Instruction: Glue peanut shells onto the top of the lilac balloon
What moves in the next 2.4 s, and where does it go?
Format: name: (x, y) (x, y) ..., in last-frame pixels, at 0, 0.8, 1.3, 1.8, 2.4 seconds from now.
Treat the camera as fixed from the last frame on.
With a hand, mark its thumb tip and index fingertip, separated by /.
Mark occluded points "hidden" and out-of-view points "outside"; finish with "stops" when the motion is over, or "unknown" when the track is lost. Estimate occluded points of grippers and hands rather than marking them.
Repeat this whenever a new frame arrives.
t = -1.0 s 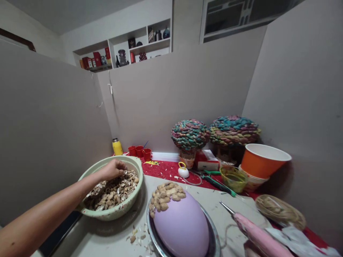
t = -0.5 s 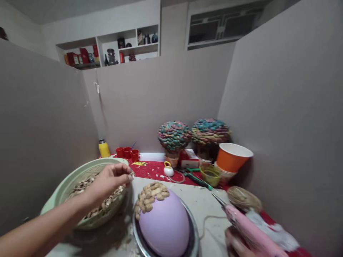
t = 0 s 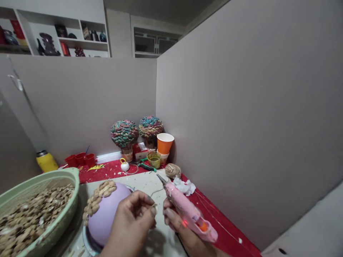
pink hot glue gun: (186, 208) (177, 210) hidden hidden (173, 215)
peanut shell: (153, 206) (158, 213) (160, 220) (158, 217) (156, 219)
left hand: (161, 209)/(152, 207) (164, 217)/(156, 209) (160, 226)/(153, 214) (160, 224)/(151, 212) (162, 229)/(156, 213)
right hand: (167, 210)/(164, 208) (159, 207)/(165, 219) unknown

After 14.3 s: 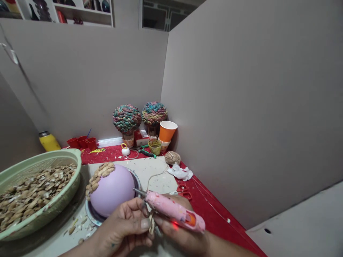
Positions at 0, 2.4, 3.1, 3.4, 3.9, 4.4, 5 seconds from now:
pink hot glue gun: (171, 210) (158, 232) (164, 202) (161, 181) (145, 197) (141, 201) (140, 201)
peanut shell: (152, 223) (118, 210) (126, 210) (129, 211) (110, 181) (112, 183) (112, 183)
left hand: (152, 223)/(151, 213) (117, 212)/(113, 206) (128, 245)/outside (128, 214)/(134, 219) (109, 182)/(103, 181) (112, 185)/(106, 181) (113, 185)/(107, 181)
right hand: (148, 216)/(151, 223) (142, 242)/(146, 237) (147, 209)/(153, 221) (147, 183)/(148, 193) (137, 210)/(137, 208) (136, 215)/(138, 208) (135, 212)/(138, 209)

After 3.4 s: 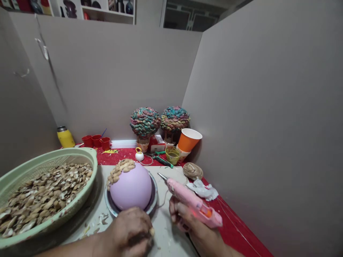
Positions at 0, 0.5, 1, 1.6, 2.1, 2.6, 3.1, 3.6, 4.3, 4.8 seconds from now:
pink hot glue gun: (191, 201) (176, 222) (169, 226) (168, 225) (169, 224) (170, 223) (170, 224) (170, 224) (169, 223) (166, 224)
peanut shell: (152, 232) (133, 194) (134, 196) (134, 196) (135, 198) (135, 198) (134, 197) (133, 196) (132, 194) (131, 192)
left hand: (150, 236)/(158, 246) (133, 196)/(125, 192) (135, 199)/(127, 191) (136, 199)/(128, 192) (136, 202)/(128, 193) (135, 200)/(127, 191) (134, 200)/(125, 191) (133, 196)/(125, 189) (131, 194)/(122, 185) (131, 193)/(122, 185)
right hand: (175, 202)/(171, 212) (172, 243)/(164, 233) (167, 246)/(164, 233) (166, 242)/(164, 234) (162, 234)/(166, 233) (164, 233)/(167, 232) (164, 231)/(169, 235) (165, 232)/(169, 235) (164, 229)/(164, 230) (159, 229)/(161, 232)

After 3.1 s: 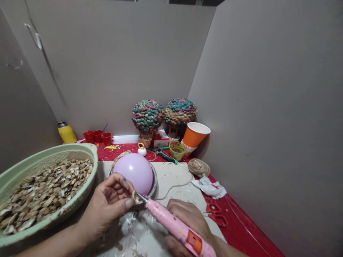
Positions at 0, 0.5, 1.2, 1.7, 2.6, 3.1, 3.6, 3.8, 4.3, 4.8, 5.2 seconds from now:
pink hot glue gun: (175, 227) (175, 227) (174, 228) (171, 226) (169, 226) (167, 225) (167, 227) (167, 226) (171, 214) (174, 206) (176, 201)
peanut shell: (135, 197) (134, 195) (133, 193) (132, 192) (134, 196) (133, 195) (132, 193) (131, 193) (130, 197) (120, 215) (73, 179)
left hand: (135, 201)/(126, 191) (134, 196)/(125, 188) (132, 194)/(122, 184) (131, 193)/(122, 184) (135, 198)/(126, 189) (134, 196)/(124, 186) (132, 196)/(121, 186) (132, 196)/(120, 185) (129, 198)/(118, 186) (117, 228)/(108, 200) (62, 184)/(54, 168)
right hand: (168, 237)/(173, 238) (169, 239)/(173, 239) (168, 235)/(167, 233) (162, 232)/(165, 234) (167, 234)/(178, 238) (164, 238)/(171, 238) (160, 234)/(168, 238) (162, 232)/(170, 237) unknown

